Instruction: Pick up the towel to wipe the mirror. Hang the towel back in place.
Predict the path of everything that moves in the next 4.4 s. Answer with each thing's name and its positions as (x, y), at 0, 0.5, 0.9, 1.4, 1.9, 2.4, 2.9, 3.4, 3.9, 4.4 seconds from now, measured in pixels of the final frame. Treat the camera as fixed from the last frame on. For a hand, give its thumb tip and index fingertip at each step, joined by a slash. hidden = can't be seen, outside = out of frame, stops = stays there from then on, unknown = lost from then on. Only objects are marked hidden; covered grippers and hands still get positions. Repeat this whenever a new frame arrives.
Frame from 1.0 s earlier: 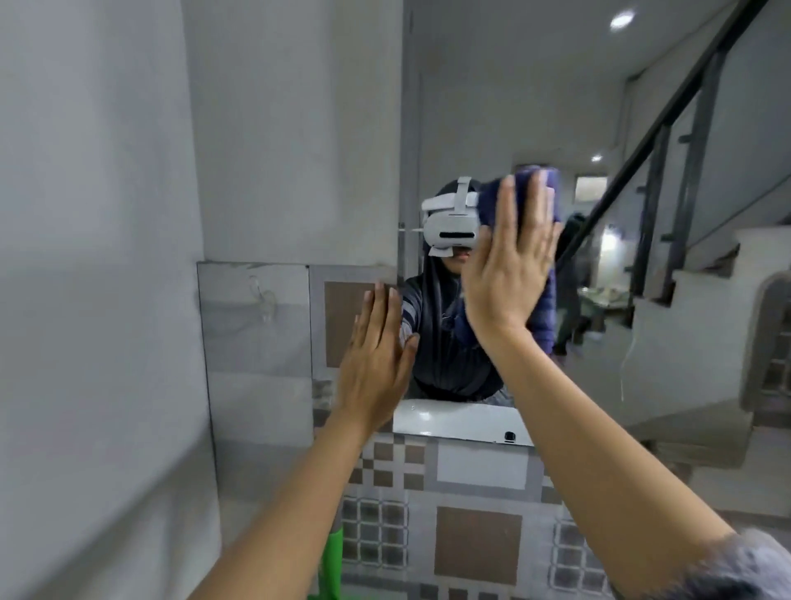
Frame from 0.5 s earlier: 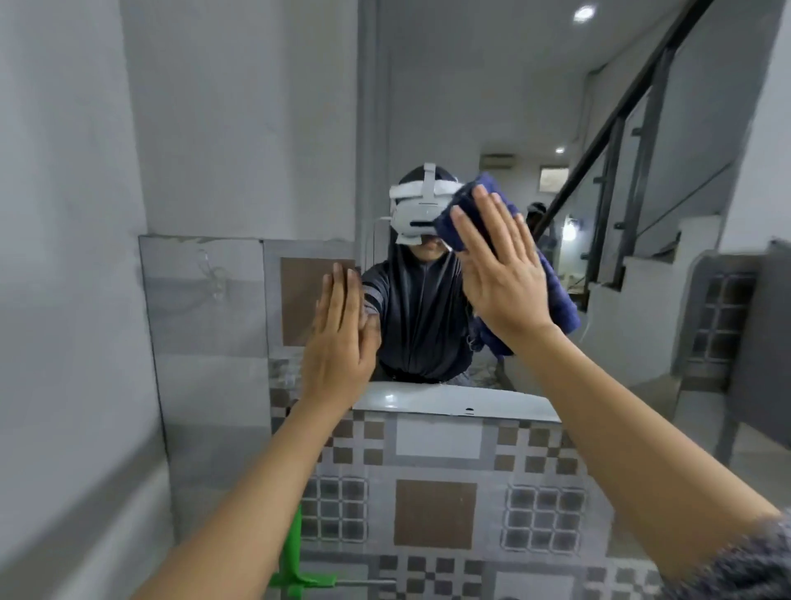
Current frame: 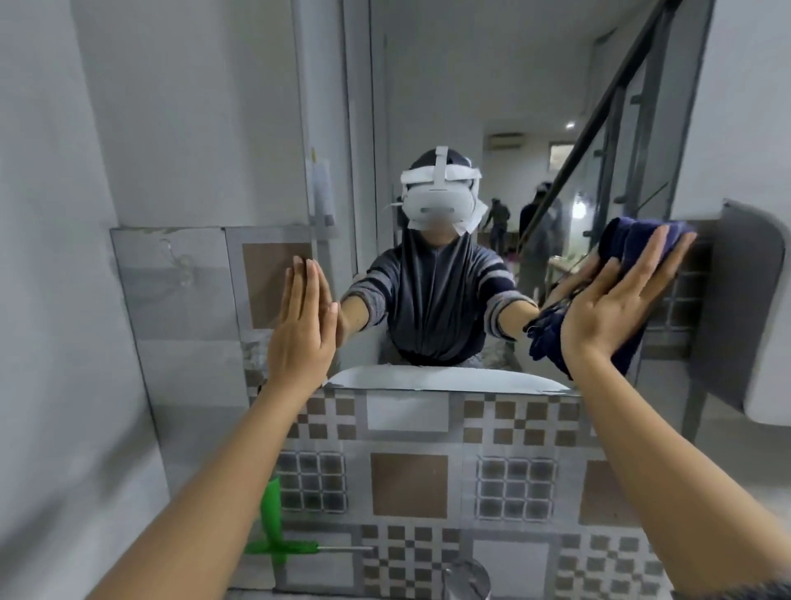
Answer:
blue plaid towel: (612, 294) (430, 274) (379, 262) (390, 319) (387, 345) (420, 363) (550, 343) (602, 344) (516, 361) (330, 440)
left hand: (333, 299)/(307, 258) (322, 318)/(308, 273) (318, 304)/(304, 258) (318, 304)/(305, 259) (317, 248)/(309, 199) (319, 242)/(312, 199) (325, 243)/(305, 207) (334, 259)/(306, 222) (448, 301)/(441, 253) (276, 384)/(279, 354)
right hand: (621, 256)/(665, 225) (412, 242)/(429, 207) (349, 244)/(336, 204) (361, 316)/(327, 287) (360, 342)/(330, 306) (394, 366)/(355, 345) (541, 321)/(564, 292) (587, 320)/(612, 286) (512, 340)/(520, 285) (313, 378)/(318, 325)

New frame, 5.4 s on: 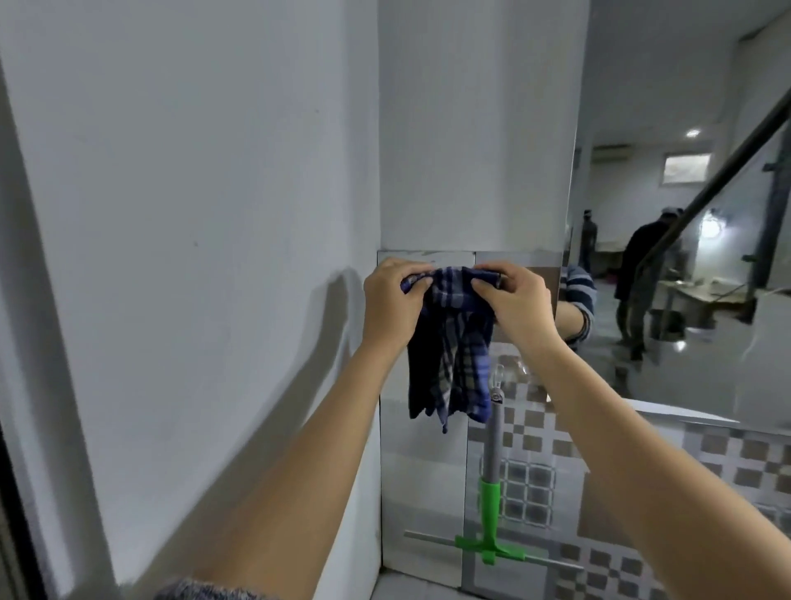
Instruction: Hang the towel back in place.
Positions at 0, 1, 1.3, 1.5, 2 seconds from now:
blue plaid towel: (451, 340) (434, 315) stops
right hand: (475, 277)/(472, 265) (439, 270)/(439, 250) (440, 273)/(436, 258) (441, 273)/(440, 257) (442, 280)/(448, 261)

